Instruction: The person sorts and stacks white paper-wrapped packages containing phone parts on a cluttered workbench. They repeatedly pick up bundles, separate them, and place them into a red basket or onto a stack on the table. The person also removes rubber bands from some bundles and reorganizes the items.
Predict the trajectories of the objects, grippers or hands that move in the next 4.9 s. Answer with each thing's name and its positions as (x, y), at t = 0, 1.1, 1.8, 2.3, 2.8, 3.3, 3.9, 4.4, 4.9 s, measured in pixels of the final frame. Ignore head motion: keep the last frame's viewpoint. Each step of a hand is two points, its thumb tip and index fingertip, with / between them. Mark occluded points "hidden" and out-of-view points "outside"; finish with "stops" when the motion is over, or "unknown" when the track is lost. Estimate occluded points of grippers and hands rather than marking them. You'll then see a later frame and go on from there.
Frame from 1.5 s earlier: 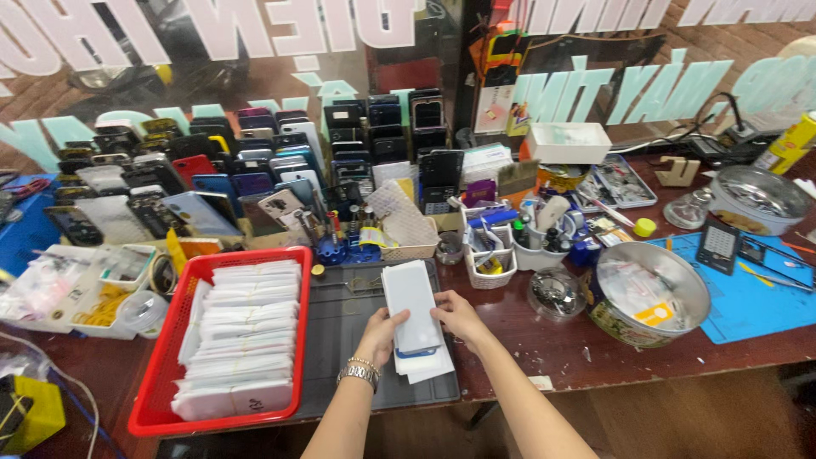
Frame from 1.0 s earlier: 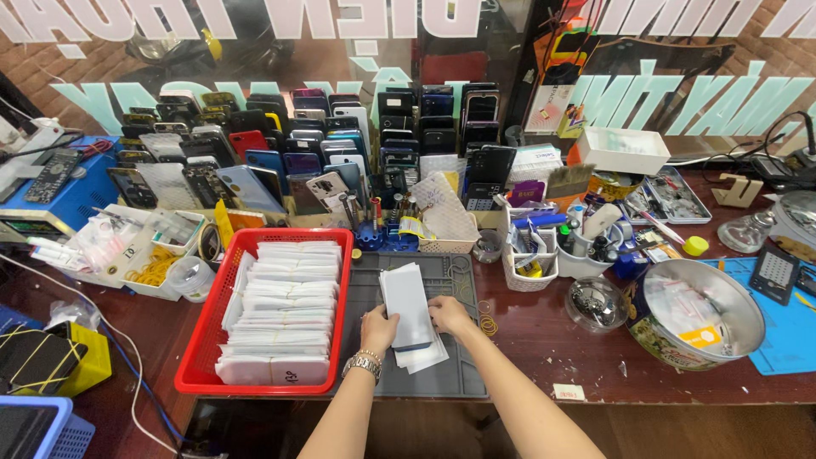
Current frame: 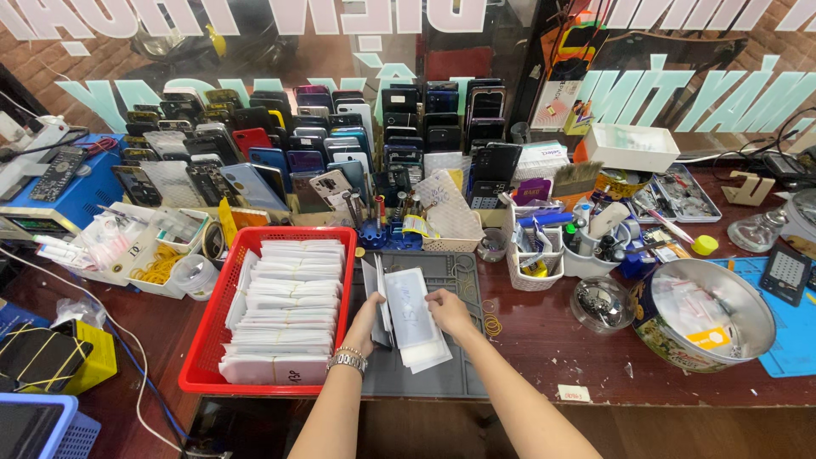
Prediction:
stack of white packets with blue handwriting: (414, 316) (428, 350) stops
white packet with black marker writing: (380, 291) (411, 283) (428, 271) (421, 279) (458, 264) (468, 265) (454, 285) (455, 331) (459, 319)
graphite phone back in white sleeve: hidden (372, 269) (359, 269) (368, 273) (387, 282) (379, 288) (415, 288) (413, 283) (415, 295)
light blue phone backs in white sleeves: hidden (385, 289) (389, 281) (395, 283) (436, 265) (446, 267) hidden hidden hidden
left hand: (383, 298)/(389, 304) (385, 291)/(397, 285) (384, 284)/(384, 276) (375, 280)/(392, 276) (384, 284)/(394, 281) (376, 293)/(374, 282) (399, 293)/(407, 290) (391, 288)/(405, 277) (412, 286)/(416, 286)
right hand: (432, 306)/(428, 302) (426, 284)/(424, 282) (437, 277)/(433, 270) (426, 289)/(427, 276) (462, 274)/(462, 259) (468, 274)/(470, 260) (451, 295)/(460, 274) (434, 295)/(428, 292) (431, 287)/(429, 281)

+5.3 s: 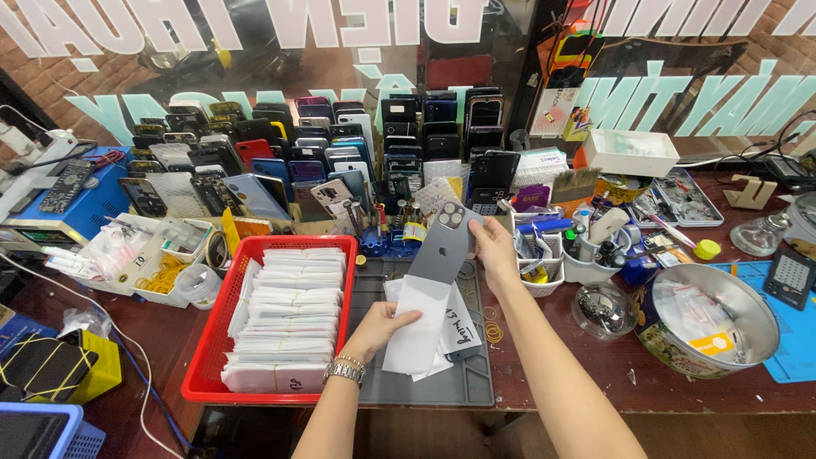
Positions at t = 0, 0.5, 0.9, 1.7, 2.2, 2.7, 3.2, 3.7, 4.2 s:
stack of white packets with blue handwriting: (433, 366) (433, 366) (433, 366) (433, 366) (405, 296) (389, 280) (394, 291) (392, 288) (394, 284)
graphite phone back in white sleeve: (425, 300) (417, 304) (397, 318) (361, 313) (354, 316) stops
left hand: (419, 315)/(421, 320) (415, 301)/(421, 308) (398, 295)/(399, 294) (382, 332)/(381, 311) (409, 313)/(403, 315) (390, 295)/(402, 294) (394, 283)/(416, 282) (396, 285)/(414, 283) (395, 290)/(405, 282)
right hand: (470, 223)/(466, 223) (454, 237)/(456, 219) (436, 256)/(426, 257) (443, 318)/(444, 287) (434, 319)/(430, 311) (446, 273)/(436, 276) (418, 287)/(431, 283) (437, 279)/(439, 268) (459, 266)/(452, 256)

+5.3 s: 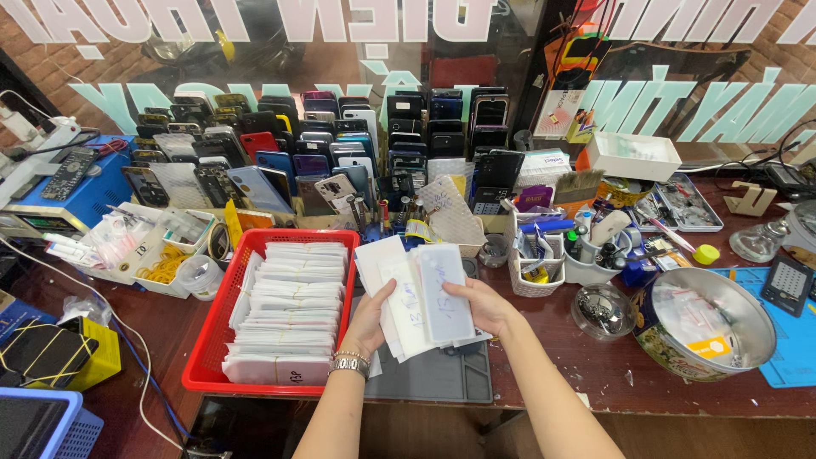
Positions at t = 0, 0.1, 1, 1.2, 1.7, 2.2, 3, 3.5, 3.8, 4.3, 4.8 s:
stack of white packets with blue handwriting: (427, 296) (427, 302) (441, 292) (473, 275) (459, 293) (451, 297) (448, 294) (452, 291) (484, 278) (463, 297) (407, 305)
pale gold phone back in white sleeve: hidden hidden (402, 296) (405, 295) (420, 297) (419, 302) (411, 300) (407, 300) (413, 301) (410, 322) (411, 351)
dark blue phone back in white sleeve: hidden hidden (381, 282) (377, 287) (394, 303) (403, 299) (393, 303) (386, 297) (376, 298) (377, 320) hidden
left hand: (394, 282)/(401, 273) (393, 281)/(401, 273) (401, 289)/(404, 278) (395, 291)/(398, 282) (387, 286)/(400, 282) (388, 283)/(400, 276) (396, 288)/(399, 275) (400, 295)/(397, 280) (393, 298)/(390, 285) (387, 314)/(355, 282) (402, 299)/(405, 292)
right hand: (447, 286)/(436, 284) (438, 293)/(428, 291) (445, 282)/(436, 278) (478, 267)/(469, 259) (458, 286)/(452, 272) (454, 289)/(449, 273) (448, 287)/(445, 272) (455, 286)/(454, 270) (489, 273)/(486, 258) (470, 292)/(476, 283) (476, 287)/(484, 285)

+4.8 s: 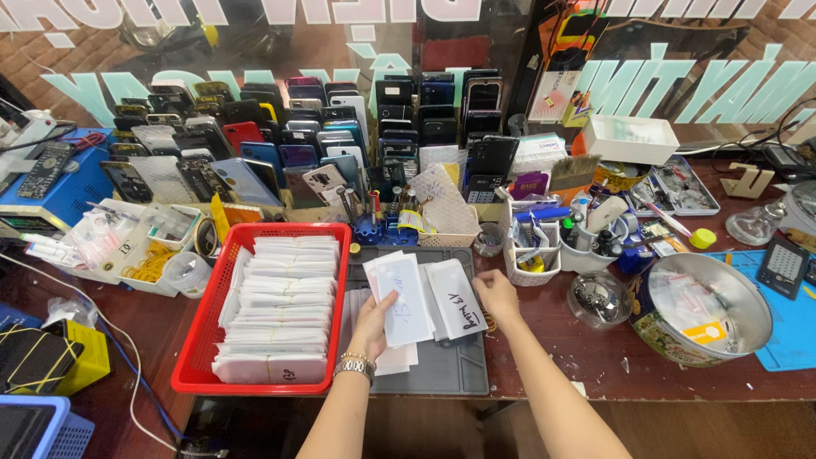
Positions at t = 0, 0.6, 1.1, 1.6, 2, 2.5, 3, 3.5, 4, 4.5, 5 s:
stack of white packets with blue handwriting: (400, 300) (396, 295) (385, 292) (377, 301) (383, 303) (399, 303) (402, 309) (409, 305) (435, 299) (435, 306) (434, 295)
white packet with black marker writing: (455, 298) (453, 297) (400, 306) (382, 309) (394, 308) hidden hidden hidden hidden hidden hidden
light blue phone backs in white sleeves: (430, 305) (430, 305) (430, 305) (431, 306) (448, 273) (422, 298) (428, 307) (432, 306) (458, 296) hidden hidden
left hand: (395, 294)/(398, 286) (383, 291)/(394, 287) (389, 291)/(396, 285) (381, 301)/(383, 294) (386, 299)/(390, 292) (405, 297)/(405, 291) (414, 308)/(415, 301) (423, 304)/(421, 292) (418, 291)/(429, 285) (414, 291)/(419, 281) (427, 304)/(422, 277)
right hand: (470, 279)/(478, 276) (462, 293)/(470, 288) (419, 283)/(420, 275) (441, 319)/(462, 294) (462, 277)/(463, 270) (443, 294)/(439, 288) (450, 270)/(446, 256) (446, 275)/(454, 259) (459, 290)/(458, 274) (457, 289)/(450, 281) (445, 304)/(455, 284)

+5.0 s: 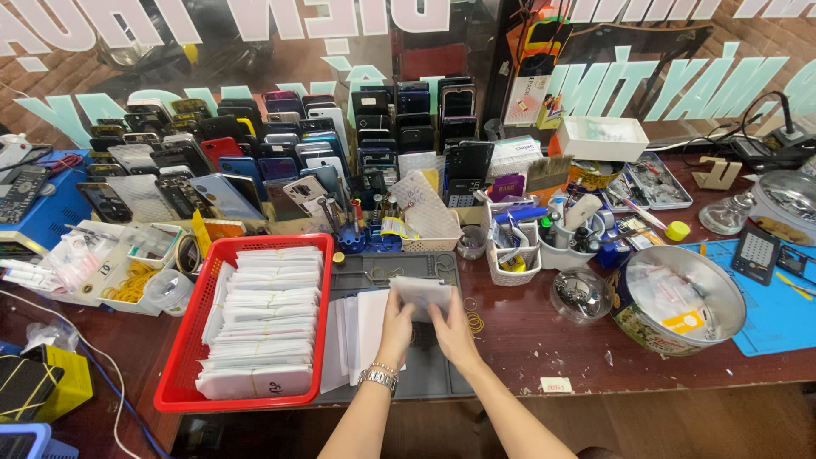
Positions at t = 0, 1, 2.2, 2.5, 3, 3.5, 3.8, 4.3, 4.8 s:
stack of white packets with blue handwriting: (421, 298) (418, 304) (413, 325) (390, 290) (409, 298) (365, 287) (308, 275) (227, 371) (233, 379)
yellow rubber band: (474, 323) (474, 323) (412, 291) (392, 290) (413, 297) (364, 289) (307, 275) (231, 371) hidden
left hand: (414, 308)/(409, 281) (409, 292)/(415, 288) (419, 305)/(421, 288) (391, 281)/(392, 276) (412, 286)/(413, 272) (340, 280)/(339, 267) (258, 270)/(263, 265) (178, 308)/(212, 329) (219, 314)/(212, 322)
right hand: (431, 306)/(440, 286) (467, 292)/(474, 290) (410, 263)/(402, 258) (407, 284)/(409, 302) (425, 262)/(424, 252) (390, 277)/(386, 271) (335, 268)/(333, 264) (255, 363)/(257, 343) (254, 376)/(230, 356)

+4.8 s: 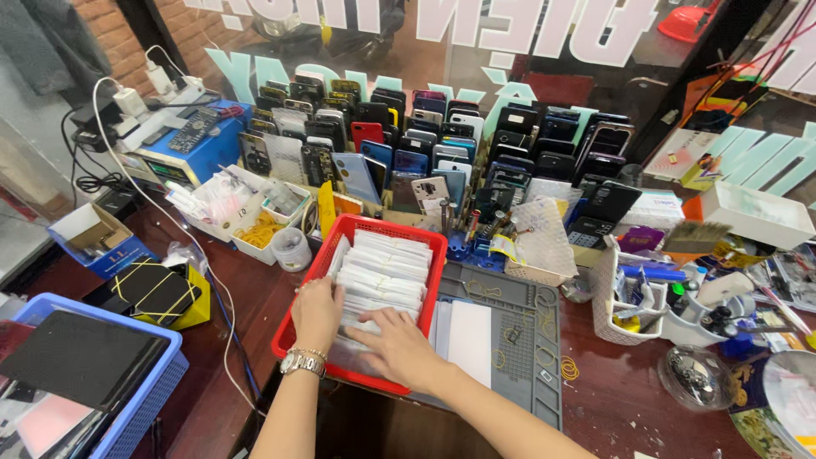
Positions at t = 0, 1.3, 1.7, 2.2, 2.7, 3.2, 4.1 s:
stack of white packets with blue handwriting: (358, 353) (370, 365) stops
pale gold phone back in white sleeve: (471, 342) (489, 331) (505, 318) (511, 334) (526, 338) (515, 350) (552, 364)
dark blue phone back in white sleeve: (445, 330) (445, 330) (445, 330) (445, 330) (445, 330) (445, 330) (485, 358)
left hand: (343, 285)/(334, 290) (486, 321)/(477, 320) (510, 302)/(511, 304) (523, 325)/(524, 325) (529, 340)/(530, 347) (527, 326)/(531, 333) (478, 354)/(443, 324)
right hand: (370, 355)/(354, 329) (495, 339)/(504, 328) (512, 340)/(502, 326) (542, 294)/(536, 292) (583, 264)/(576, 257) (544, 299)/(533, 296) (499, 365)/(495, 356)

